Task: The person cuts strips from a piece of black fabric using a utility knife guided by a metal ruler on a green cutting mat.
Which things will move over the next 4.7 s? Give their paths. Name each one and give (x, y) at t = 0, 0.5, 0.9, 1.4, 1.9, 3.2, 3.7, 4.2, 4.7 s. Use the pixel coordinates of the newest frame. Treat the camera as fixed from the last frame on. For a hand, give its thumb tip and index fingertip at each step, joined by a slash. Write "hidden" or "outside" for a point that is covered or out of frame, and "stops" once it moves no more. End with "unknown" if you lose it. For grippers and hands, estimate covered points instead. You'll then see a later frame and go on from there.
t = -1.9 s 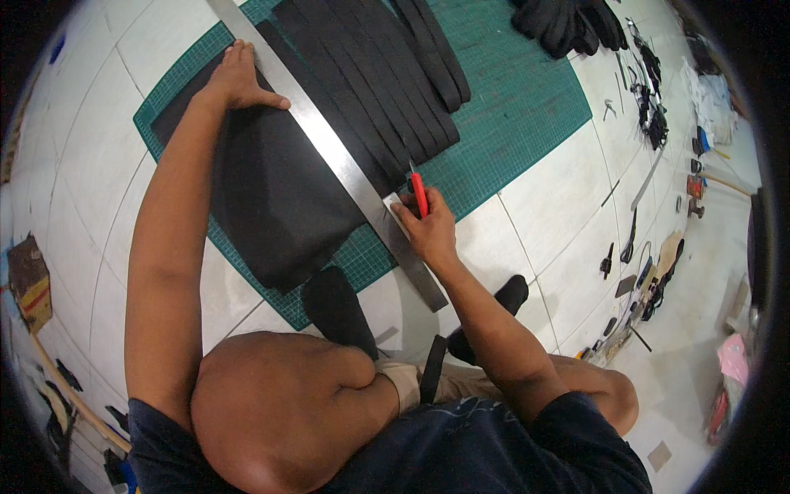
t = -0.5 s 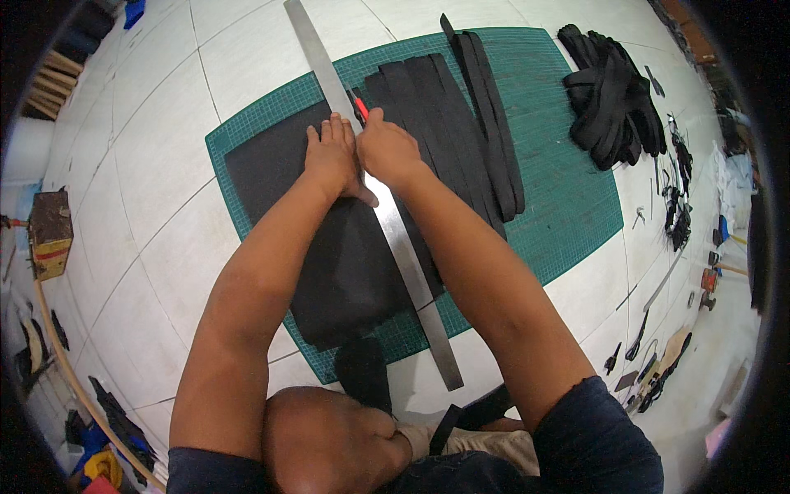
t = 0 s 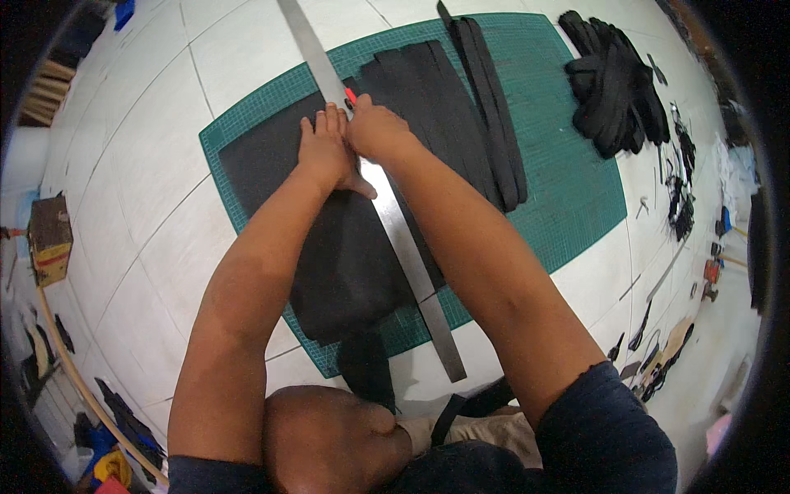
red utility knife: (352, 98) (437, 288) (453, 282) (356, 94) (360, 110) (456, 337) (440, 310) (429, 325) (486, 292)
long metal ruler: (381, 194) (381, 194) (381, 194) (381, 194) (381, 194) (366, 173) (371, 170) (366, 182) (366, 184)
black fabric strip: (397, 190) (397, 190) (397, 190) hidden hidden (392, 170) (394, 182) stops
left hand: (366, 197)/(342, 108) (364, 194)/(338, 106) (361, 194)/(335, 108) (371, 197)/(346, 110) (370, 197)/(343, 108) (349, 80)/(344, 71) (336, 115)/(319, 93) (329, 121)/(315, 99) (334, 125)/(320, 99)
right hand: (351, 119)/(368, 115) (445, 316)/(455, 307) (458, 309)/(469, 300) (348, 116)/(371, 114) (364, 142)/(380, 131) (451, 357)/(459, 348) (427, 331)/(448, 317) (419, 338)/(437, 321) (466, 299)/(484, 298)

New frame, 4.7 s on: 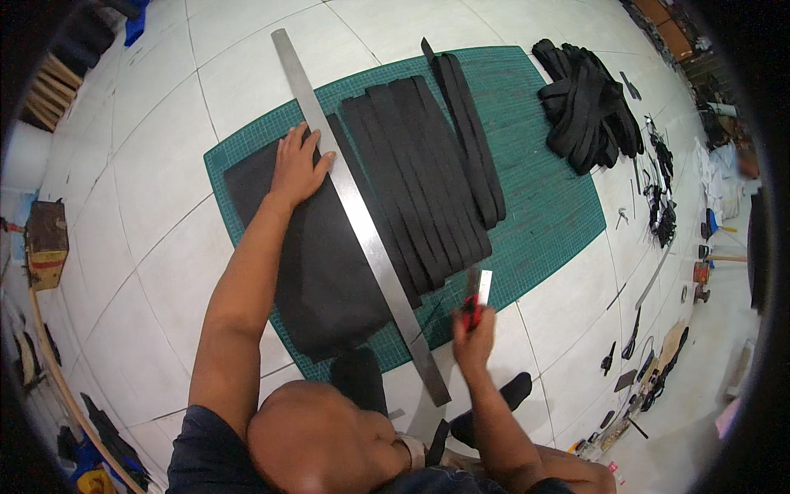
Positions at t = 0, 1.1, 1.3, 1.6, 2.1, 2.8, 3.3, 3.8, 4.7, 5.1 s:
red utility knife: (473, 308) (360, 102) (353, 103) (354, 106) (359, 101) (446, 297) (437, 298) (437, 298) (401, 192) (333, 131)
long metal ruler: (357, 211) (352, 194) (350, 191) (347, 188) (356, 210) (365, 241) (360, 226) stops
small white spacer block: (484, 291) (346, 147) (342, 146) (344, 145) (346, 148) (426, 321) (423, 318) (423, 318) (458, 316) (458, 316)
left hand: (328, 155)/(315, 131) (340, 194)/(317, 132) (339, 195)/(317, 133) (337, 196)/(315, 133) (333, 189)/(316, 129) (324, 195)/(310, 125) (323, 193)/(310, 123) (323, 194)/(309, 124) (334, 203)/(312, 129) (335, 207)/(314, 132)
right hand: (453, 315)/(471, 313) (344, 134)/(363, 122) (341, 135)/(360, 122) (338, 136)/(359, 123) (343, 132)/(365, 122) (425, 316)/(439, 307) (418, 313)/(434, 305) (418, 313)/(434, 306) (397, 220)/(409, 214) (339, 155)/(348, 148)

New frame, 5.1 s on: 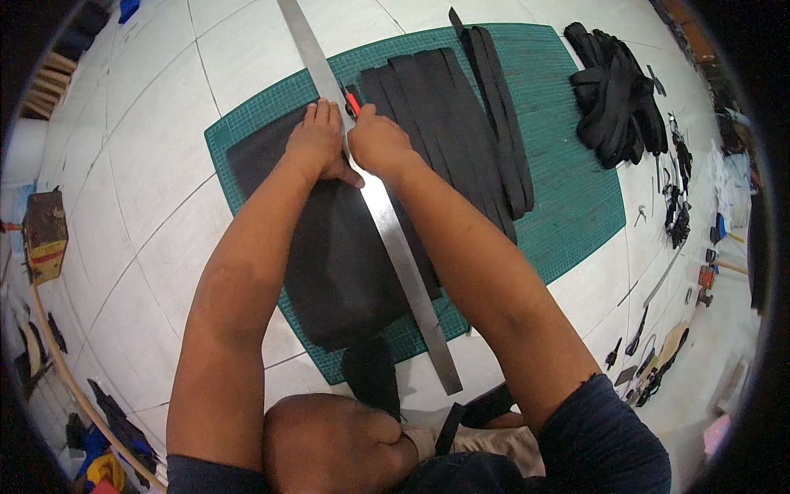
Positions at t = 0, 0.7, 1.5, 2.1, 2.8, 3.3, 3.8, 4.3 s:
red utility knife: (353, 104) (433, 299) (360, 108) (373, 151) (457, 338) (458, 346) (435, 320) (423, 328)
long metal ruler: (378, 203) (378, 203) (378, 203) (378, 203) (378, 203) (366, 194) (366, 192) (358, 179)
black fabric strip: (415, 247) (415, 247) (415, 247) (415, 247) (415, 247) (385, 183) stops
left hand: (353, 187)/(330, 104) (349, 181)/(329, 100) (357, 185)/(332, 103) (354, 184)/(331, 101) (350, 163)/(327, 100) (356, 87)/(349, 78) (331, 113)/(314, 89) (328, 132)/(314, 110)
right hand: (359, 130)/(369, 123) (440, 329)/(450, 318) (360, 135)/(374, 129) (385, 184)/(391, 173) (456, 364)/(467, 355) (449, 367)/(459, 358) (422, 341)/(443, 325) (414, 346)/(431, 324)

